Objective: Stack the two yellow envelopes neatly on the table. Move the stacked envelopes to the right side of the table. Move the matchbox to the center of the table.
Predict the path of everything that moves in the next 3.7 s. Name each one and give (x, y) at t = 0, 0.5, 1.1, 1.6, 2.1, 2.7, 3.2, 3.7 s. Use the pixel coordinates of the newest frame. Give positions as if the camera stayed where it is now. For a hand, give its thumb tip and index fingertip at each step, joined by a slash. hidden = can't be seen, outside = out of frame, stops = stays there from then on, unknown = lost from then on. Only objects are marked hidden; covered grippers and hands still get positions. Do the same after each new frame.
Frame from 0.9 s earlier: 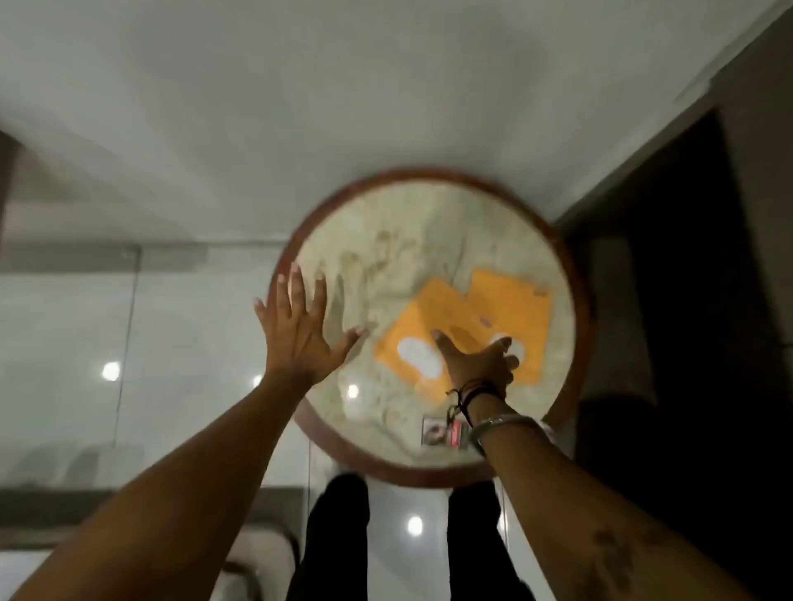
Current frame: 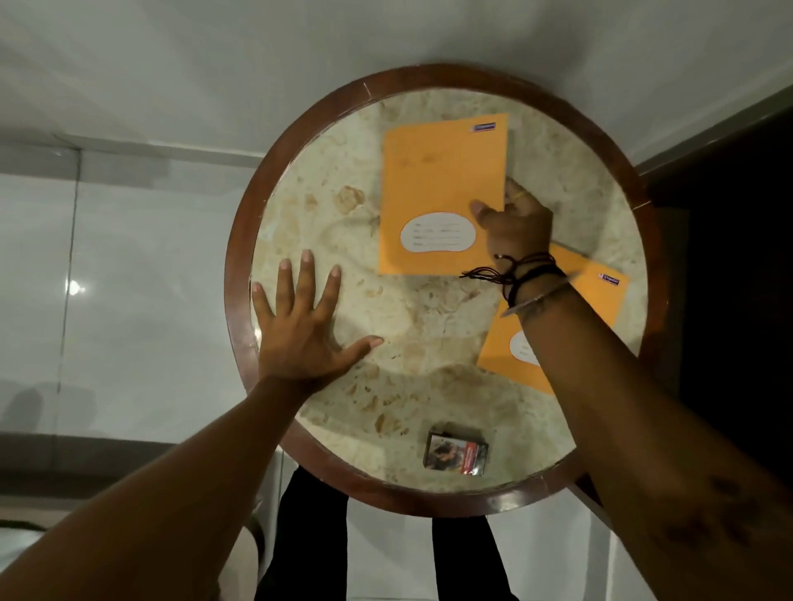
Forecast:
yellow envelope with white label: (442, 196) (434, 210) (434, 210) hidden hidden hidden hidden hidden
yellow envelope with white label: (554, 322) (571, 311) (591, 297) (436, 203) (446, 197) (512, 234) (570, 197) (573, 197)
left hand: (377, 337)/(331, 267) (375, 335)/(330, 268) (375, 336)/(330, 269) (374, 336)/(332, 266) (415, 130)/(386, 159) (457, 247)/(448, 253) (544, 191)/(500, 200) (393, 309)/(348, 242)

